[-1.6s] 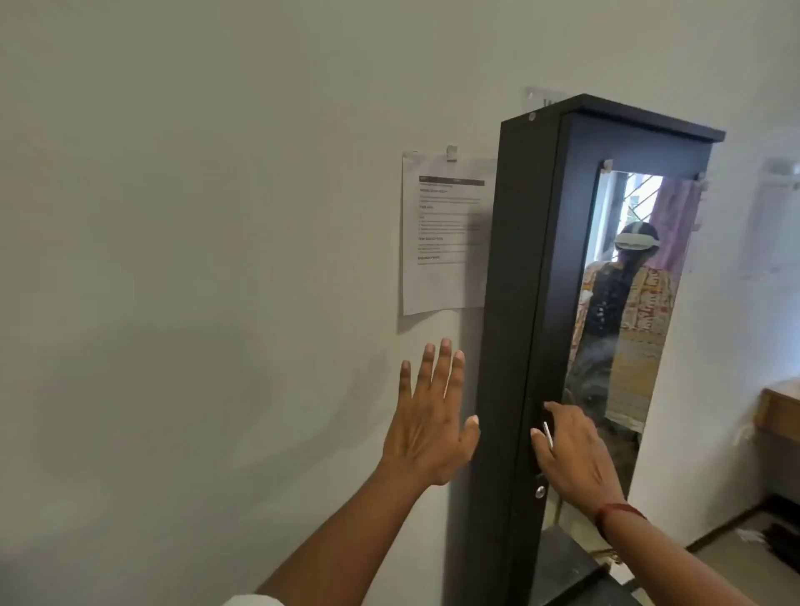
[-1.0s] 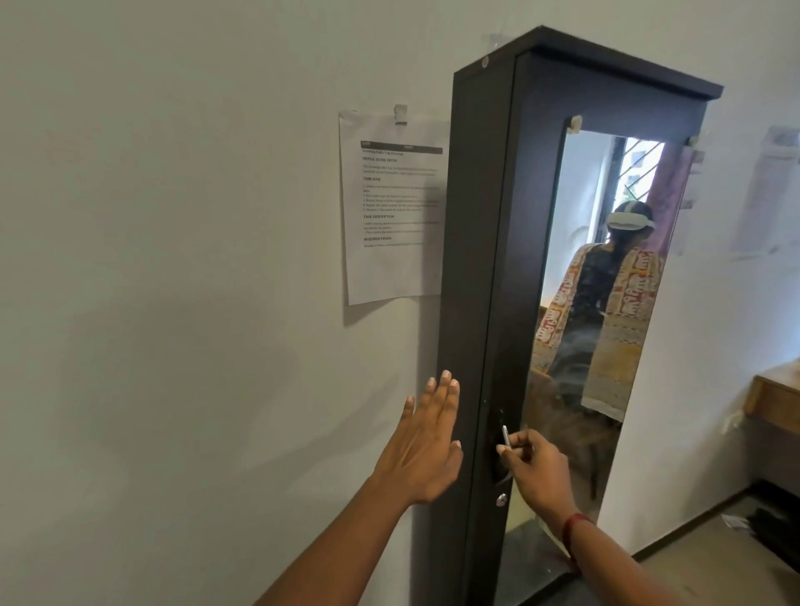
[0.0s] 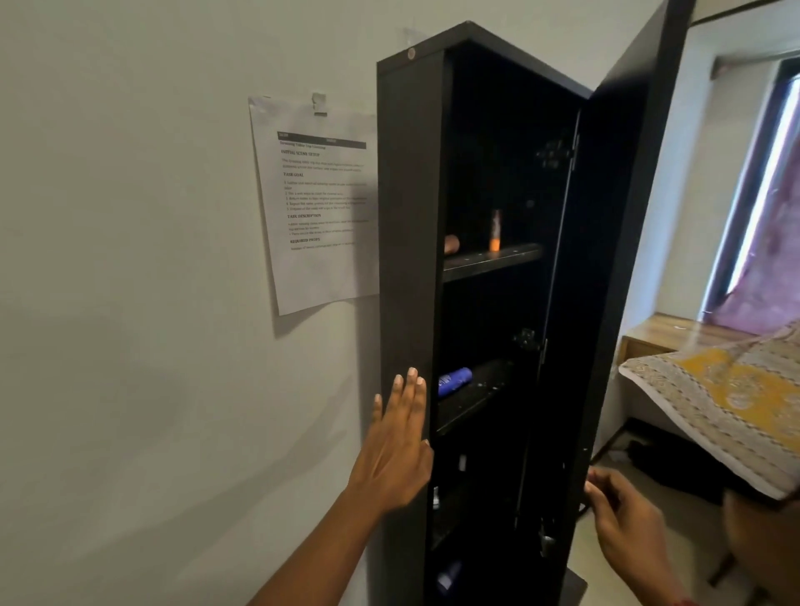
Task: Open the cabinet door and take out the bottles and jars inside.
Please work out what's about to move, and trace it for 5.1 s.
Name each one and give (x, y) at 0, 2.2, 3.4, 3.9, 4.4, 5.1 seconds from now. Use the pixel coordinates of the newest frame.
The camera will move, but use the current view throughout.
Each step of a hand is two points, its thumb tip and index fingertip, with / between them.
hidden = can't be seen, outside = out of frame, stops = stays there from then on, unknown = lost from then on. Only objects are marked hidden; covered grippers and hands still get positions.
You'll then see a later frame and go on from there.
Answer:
black mirrored cabinet door: (598, 325) (563, 470) stops
blue lotion bottle: (454, 381) (454, 381) (438, 390) (514, 436) (528, 550) outside

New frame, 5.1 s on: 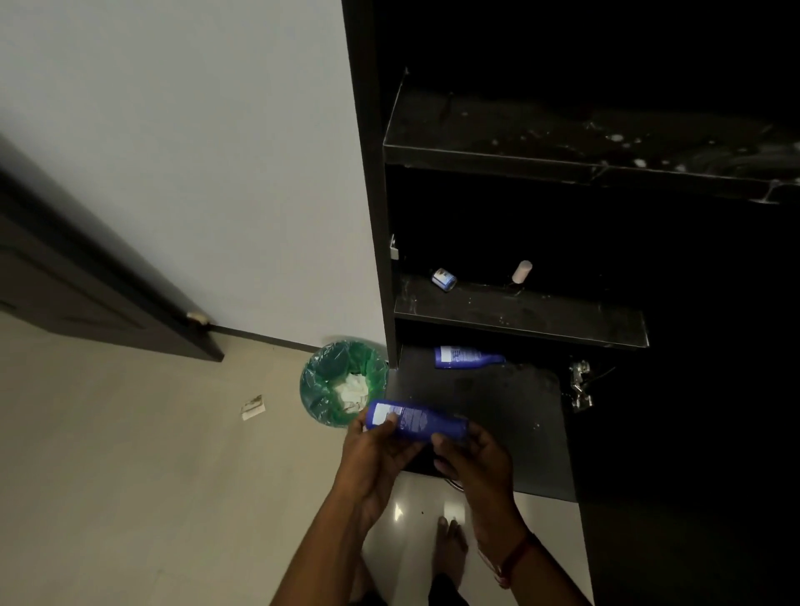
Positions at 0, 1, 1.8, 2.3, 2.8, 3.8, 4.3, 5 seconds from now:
blue lotion bottle: (418, 422) (393, 436) (390, 441) stops
blue lotion bottle: (468, 359) (468, 359) (468, 359) (460, 357) (459, 372) (434, 455) (422, 450) (423, 448)
left hand: (397, 422)/(393, 410) (375, 468)/(367, 434) (378, 466)/(382, 426) (352, 469)/(350, 418) (358, 457)/(360, 411) (387, 459)/(394, 425) stops
right hand: (433, 445)/(445, 423) (387, 447)/(390, 422) (417, 449)/(409, 414) (469, 376)/(467, 342) (467, 393)/(475, 374) (434, 467)/(437, 441) (420, 466)/(421, 429) (423, 466)/(426, 426)

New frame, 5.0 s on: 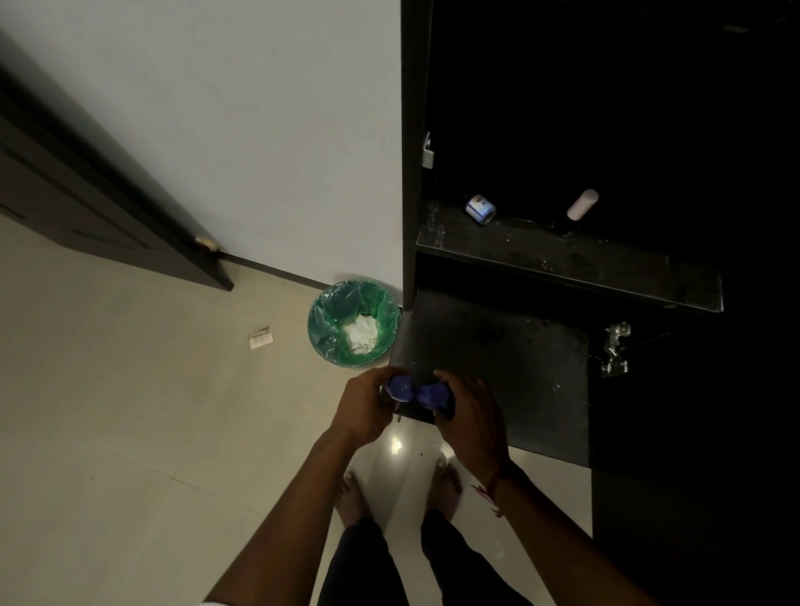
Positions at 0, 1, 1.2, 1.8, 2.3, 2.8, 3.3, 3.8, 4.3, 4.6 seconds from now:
small dark bottle with blue-white label: (480, 209) (480, 209) (480, 209) (480, 209) (477, 204) (474, 230) (394, 337) (396, 360) stops
small dark bottle with pale cap: (579, 210) (579, 210) (579, 210) (576, 214) (577, 232) (554, 333) (478, 354) (440, 363) (430, 365) (425, 369)
left hand: (393, 405)/(405, 371) (387, 381)/(382, 328) (427, 336)/(425, 277) (478, 208)/(458, 204) (498, 192)/(466, 209) (494, 236)/(480, 256) (398, 352)/(381, 348) (397, 370)/(399, 359) (398, 375)/(404, 365) (394, 374)/(404, 366)
right hand: (432, 416)/(439, 375) (493, 378)/(526, 344) (550, 301)/(582, 280) (561, 228)/(588, 210) (546, 239)/(560, 239) (524, 339)/(535, 342) (456, 368)/(463, 362) (432, 377)/(434, 373) (426, 372)/(428, 366) (423, 375)/(426, 370)

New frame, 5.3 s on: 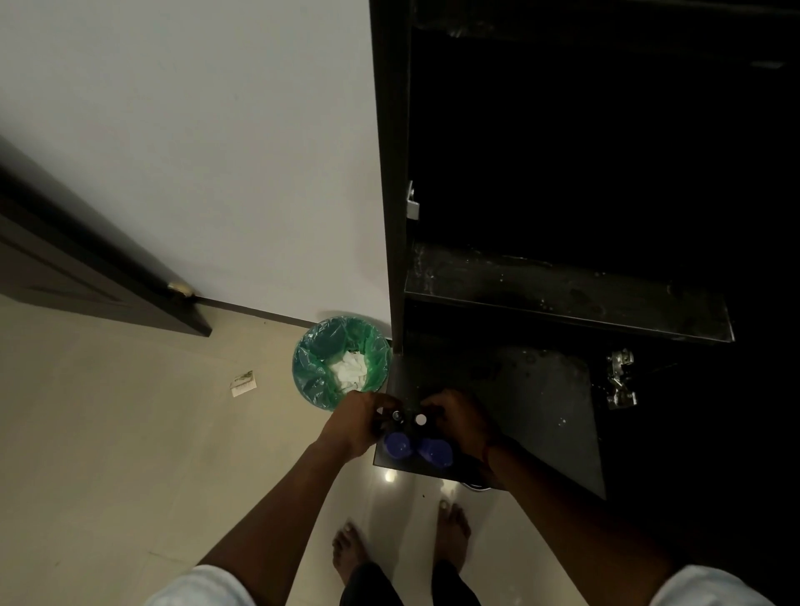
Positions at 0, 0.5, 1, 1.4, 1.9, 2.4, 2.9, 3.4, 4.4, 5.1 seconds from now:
pink cosmetic tube: hidden hidden hidden hidden hidden hidden hidden hidden (466, 408) (460, 429)
orange lip balm with clear cap: hidden hidden hidden hidden hidden hidden hidden hidden (496, 476) (471, 467)
left hand: (377, 425)/(402, 410) (370, 363)/(376, 330) (500, 316)/(539, 260) unknown
right hand: (439, 418)/(423, 415) (492, 396)/(486, 366) (700, 318)/(741, 258) unknown

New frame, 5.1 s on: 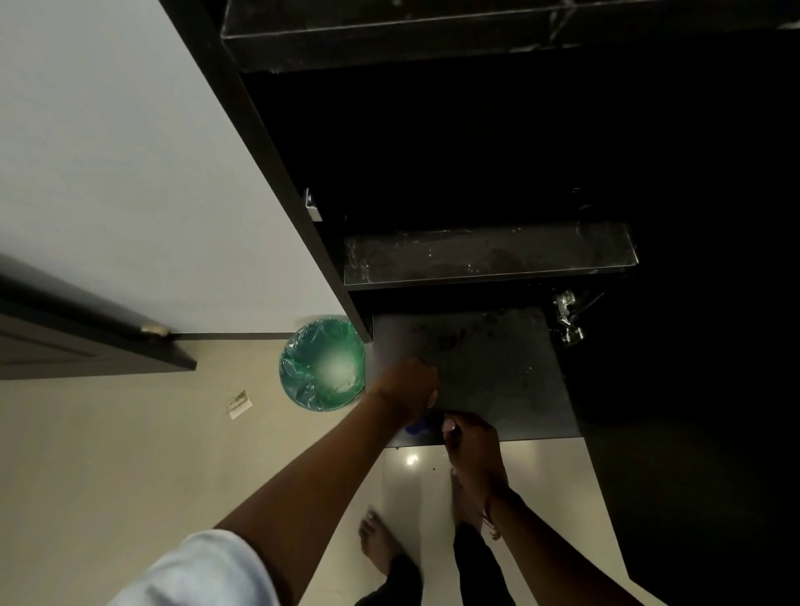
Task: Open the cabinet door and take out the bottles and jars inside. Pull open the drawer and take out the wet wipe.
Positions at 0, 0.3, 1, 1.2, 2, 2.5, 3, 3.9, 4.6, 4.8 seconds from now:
left hand: (430, 390)/(425, 391) (431, 385)/(424, 386) (429, 389)/(418, 387) (430, 390)/(421, 386) (422, 388)/(427, 364) (425, 434)/(417, 369) (347, 413)/(307, 349) (452, 572)/(474, 497) (452, 514)/(457, 463) (449, 499)/(459, 452)
right hand: (447, 423)/(440, 425) (442, 418)/(437, 422) (439, 419)/(434, 415) (439, 422)/(435, 414) (460, 440)/(463, 411) (480, 410)/(510, 371) (449, 394)/(477, 332) (494, 558)/(513, 492) (474, 508)/(479, 460) (463, 496)/(468, 451)

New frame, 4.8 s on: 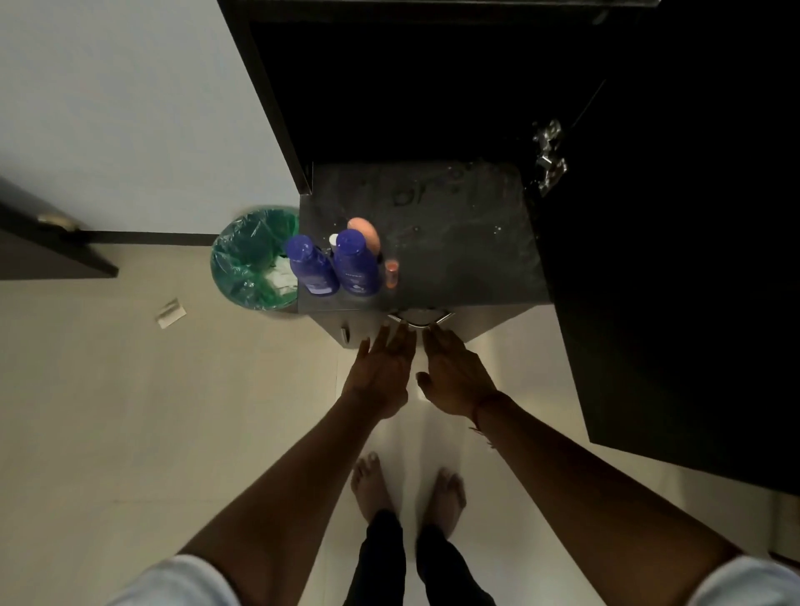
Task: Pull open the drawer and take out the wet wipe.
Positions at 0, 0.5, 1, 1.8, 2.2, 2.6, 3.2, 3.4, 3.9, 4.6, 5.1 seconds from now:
black drawer with metal handle: (420, 315) (423, 316) (427, 337) (434, 407) (436, 426) stops
white wet wipe: hidden hidden hidden hidden hidden hidden hidden hidden (418, 384) (451, 386) (455, 374)
left hand: (398, 374)/(412, 322) (410, 382)/(413, 329) (411, 421)/(413, 365) (421, 489)/(416, 425) (401, 437)/(411, 405) (421, 376)/(420, 347) (408, 384)/(409, 358) (410, 393)/(404, 360) (409, 395)/(407, 364) (438, 402)/(429, 360) (441, 376)/(447, 370)
right hand: (415, 371)/(423, 325) (411, 380)/(423, 332) (419, 417)/(428, 368) (433, 493)/(435, 437) (469, 411)/(461, 399) (427, 367)/(437, 367) (410, 378)/(421, 374) (413, 378)/(419, 374) (421, 383)/(421, 379) (468, 369)/(461, 367) (470, 366)/(472, 342)

